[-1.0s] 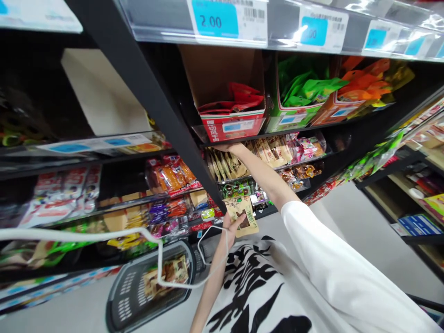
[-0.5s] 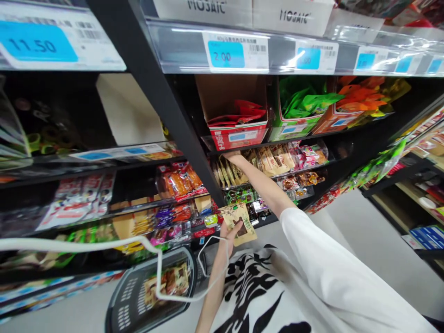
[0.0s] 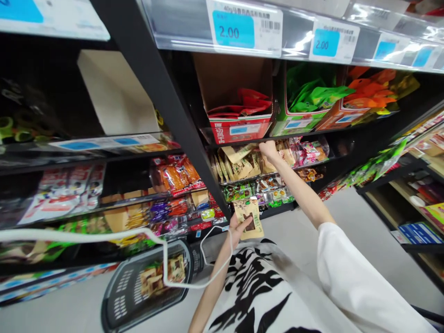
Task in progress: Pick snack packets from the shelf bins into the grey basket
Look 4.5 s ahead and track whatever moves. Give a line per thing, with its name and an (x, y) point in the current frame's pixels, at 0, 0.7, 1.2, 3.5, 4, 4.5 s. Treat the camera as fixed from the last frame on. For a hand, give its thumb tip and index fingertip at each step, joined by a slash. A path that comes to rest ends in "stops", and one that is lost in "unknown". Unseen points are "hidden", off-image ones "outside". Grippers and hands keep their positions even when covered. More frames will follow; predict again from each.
tan snack packet with brown picture: (249, 219) (247, 220) (246, 210) hidden hidden hidden
left hand: (251, 217)/(245, 207) (249, 217)/(244, 207) (237, 205)/(238, 201) (239, 226)/(241, 221) (248, 238)/(251, 233) (247, 246)/(248, 239)
right hand: (255, 139)/(253, 135) (248, 148)/(247, 142) (245, 182)/(247, 185) unknown

